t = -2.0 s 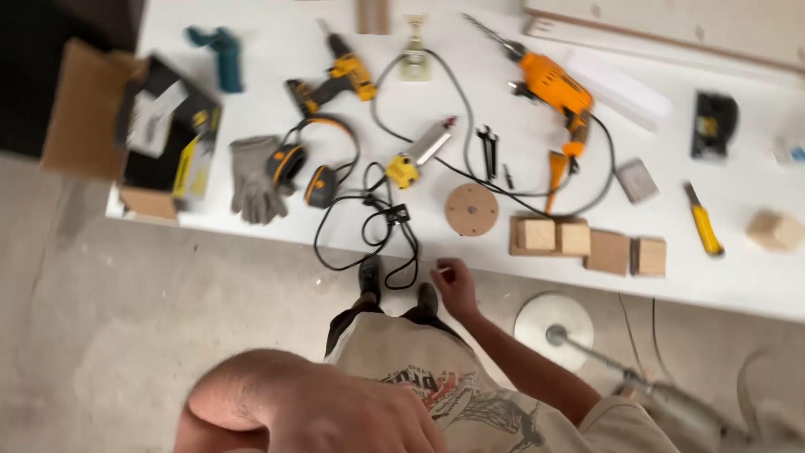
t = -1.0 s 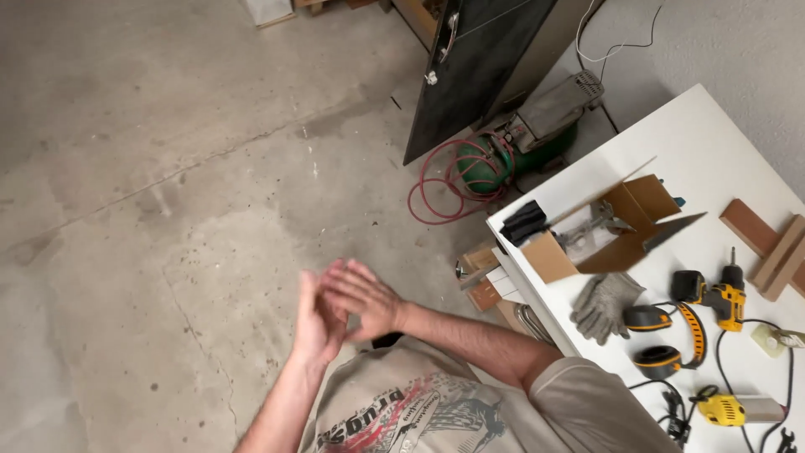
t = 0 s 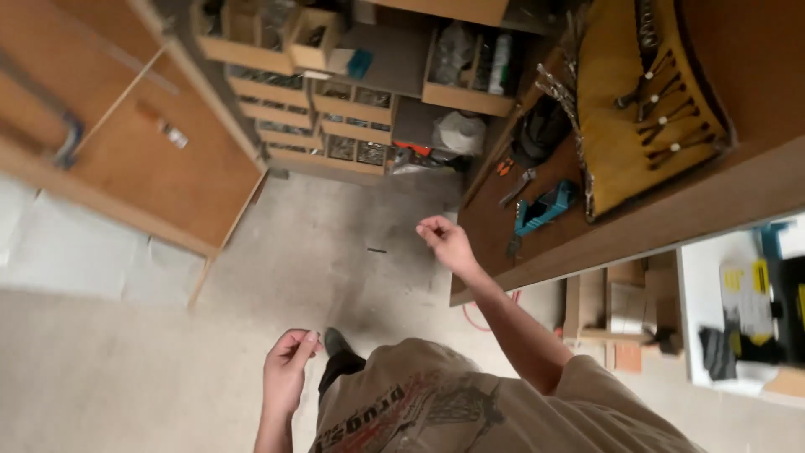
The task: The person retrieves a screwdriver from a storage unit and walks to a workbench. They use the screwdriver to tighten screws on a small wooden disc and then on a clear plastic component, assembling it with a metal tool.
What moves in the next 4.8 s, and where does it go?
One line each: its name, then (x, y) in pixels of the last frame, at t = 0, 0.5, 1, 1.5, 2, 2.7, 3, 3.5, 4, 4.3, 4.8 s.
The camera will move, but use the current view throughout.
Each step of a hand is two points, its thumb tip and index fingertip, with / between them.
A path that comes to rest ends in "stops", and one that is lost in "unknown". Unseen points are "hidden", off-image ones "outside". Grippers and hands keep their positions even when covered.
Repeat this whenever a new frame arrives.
long screwdriver with yellow handle: hidden outside outside outside outside outside outside outside (451, 41) (380, 202) (369, 254)
left hand: (313, 334)/(317, 345) (321, 151)/(319, 160) outside outside outside outside outside outside outside (404, 85)/(406, 87) (360, 242)/(359, 245)
right hand: (420, 228)/(421, 230) (437, 174)/(433, 179) (451, 11)/(454, 14) outside outside outside outside (473, 3)/outside (447, 115)/(435, 124) (348, 229)/(346, 230) (348, 269)/(345, 272)

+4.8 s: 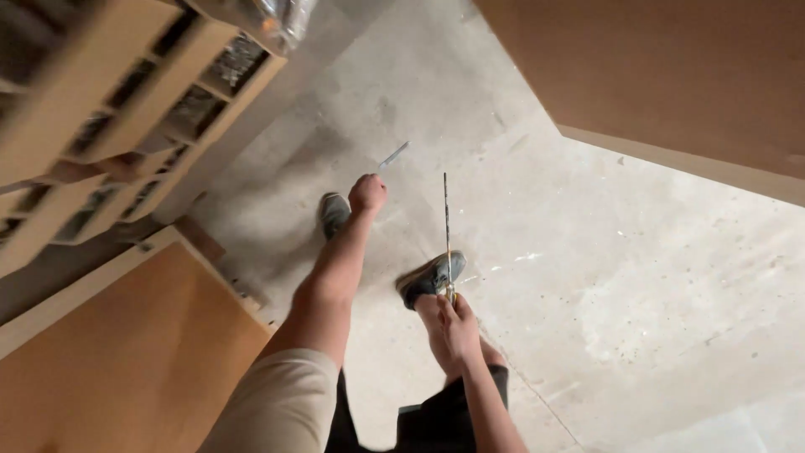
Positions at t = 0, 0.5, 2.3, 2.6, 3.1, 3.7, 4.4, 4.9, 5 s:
long screwdriver with yellow handle: (448, 258) (454, 203) outside outside hidden hidden hidden hidden hidden
left hand: (380, 187)/(382, 188) (391, 167)/(382, 162) (676, 445)/(653, 409) unknown
right hand: (442, 295)/(444, 307) (450, 246)/(457, 262) outside outside outside unknown

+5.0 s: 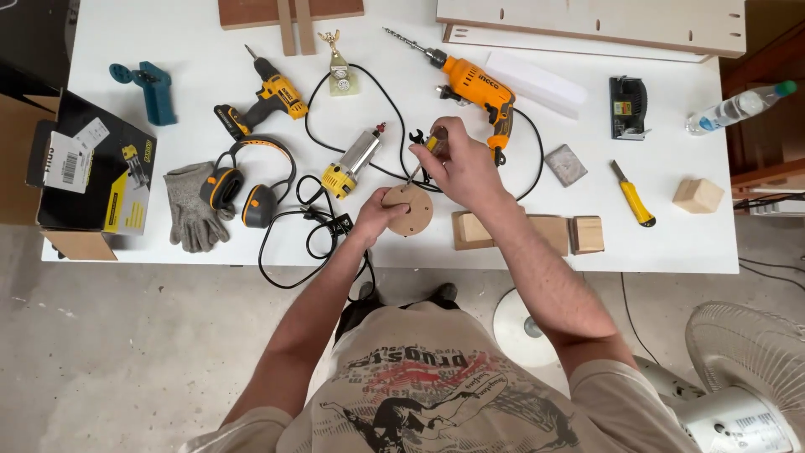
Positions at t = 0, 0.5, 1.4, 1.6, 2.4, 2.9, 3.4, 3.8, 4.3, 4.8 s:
long screwdriver with yellow handle: (424, 157) (411, 150) (398, 157) (402, 157) (432, 153) (422, 146) (422, 148) (449, 185) (452, 198) (440, 205)
left hand: (413, 207)/(401, 192) (410, 205)/(401, 191) (411, 206)/(402, 192) (410, 202)/(399, 175) (413, 188)/(413, 187) (412, 189)/(410, 184) (410, 187)/(410, 184) (423, 225)/(425, 225) (422, 228)/(424, 233) (417, 232)/(422, 232)
right hand: (418, 147)/(438, 133) (409, 131)/(417, 122) (409, 141)/(400, 142) (420, 149)/(404, 147) (408, 168)/(419, 169) (409, 167)/(403, 155) (408, 168)/(411, 165) (424, 206)/(436, 211) (426, 214)/(439, 222) (420, 216)/(430, 225)

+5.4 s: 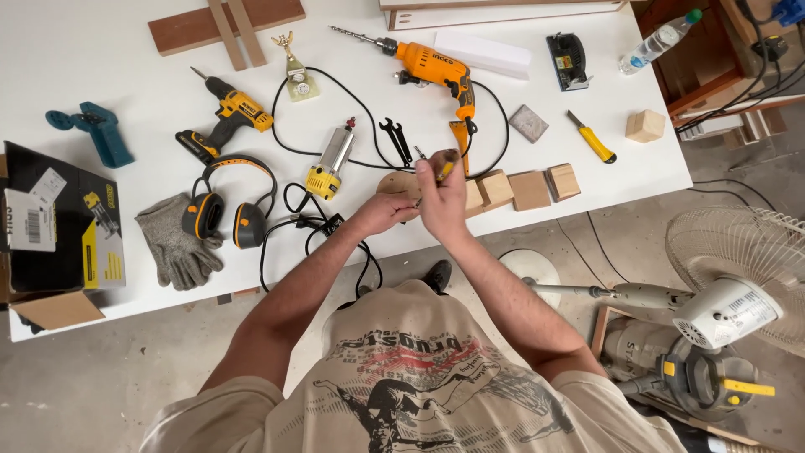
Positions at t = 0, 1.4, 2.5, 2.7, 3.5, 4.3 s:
long screwdriver with yellow handle: (441, 174) (446, 164) (459, 137) (454, 135) (452, 145) (440, 140)
left hand: (418, 209)/(421, 204) (423, 212)/(420, 203) (420, 194)/(427, 171) (418, 185)/(426, 171) (430, 182)/(429, 181) (430, 182)/(426, 177)
right hand: (430, 160)/(432, 165) (429, 189)/(424, 178) (442, 156)/(441, 150) (435, 158)/(438, 155) (425, 131)/(433, 143) (430, 158)/(432, 157)

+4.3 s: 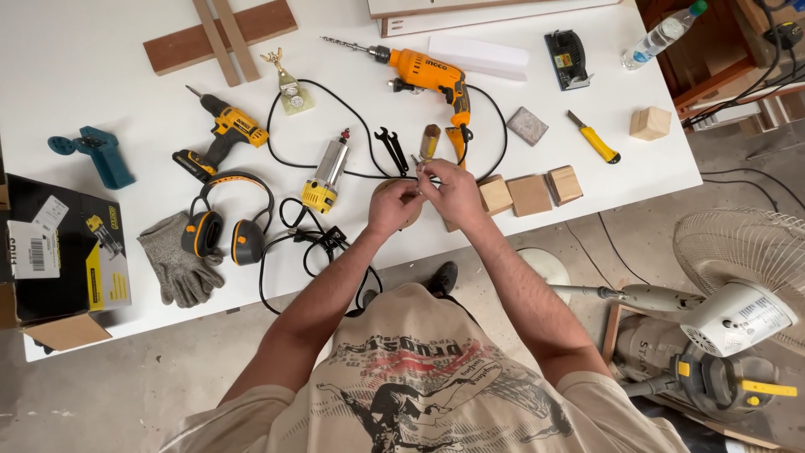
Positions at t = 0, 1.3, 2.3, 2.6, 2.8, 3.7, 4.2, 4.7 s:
long screwdriver with yellow handle: (426, 154) (433, 148) (390, 168) (386, 168) (385, 163) (377, 168) (385, 160) (392, 164)
left hand: (421, 192)/(418, 187) (420, 199)/(413, 182) (387, 215)/(380, 198) (390, 213)/(381, 202) (388, 208)/(383, 202) (385, 207)/(387, 200) (388, 209)/(388, 201) (388, 201)/(386, 195)
right hand: (417, 172)/(419, 171) (422, 172)/(420, 166) (378, 189)/(387, 188) (378, 192)/(384, 191) (380, 189)/(382, 186) (356, 173)/(372, 158) (378, 182)/(380, 181) (378, 187)/(374, 177)

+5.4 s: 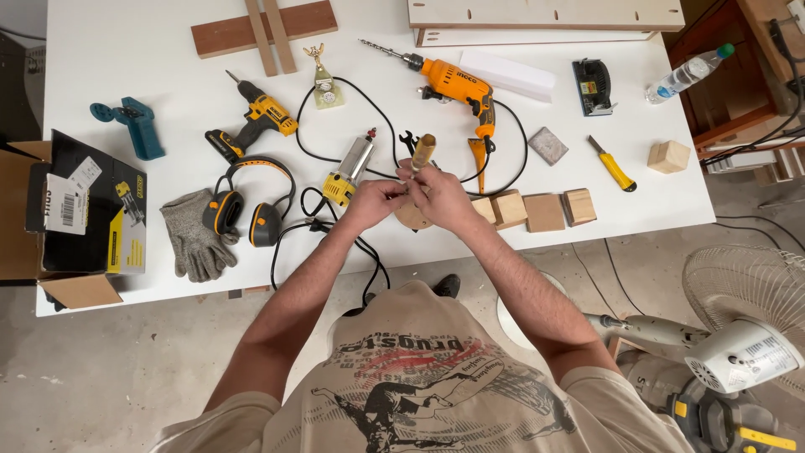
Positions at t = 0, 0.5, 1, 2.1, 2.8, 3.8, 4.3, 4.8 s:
long screwdriver with yellow handle: (420, 159) (446, 161) (453, 218) (471, 151) (537, 171) (472, 91) (467, 85) (466, 100)
round wooden disc with holes: (414, 209) (414, 205) (418, 203) (441, 138) (446, 129) (440, 133) stops
left hand: (410, 199)/(407, 194) (391, 197)/(386, 187) (402, 196)/(394, 190) (413, 146)/(421, 140) (434, 124)/(436, 118) (430, 132)/(428, 123) stops
right hand: (404, 179)/(406, 176) (434, 176)/(424, 163) (438, 216)/(444, 216) (459, 149)/(459, 156) (525, 172)/(519, 180) (472, 91)/(469, 105) (469, 85)/(468, 101) (457, 100)/(462, 116)

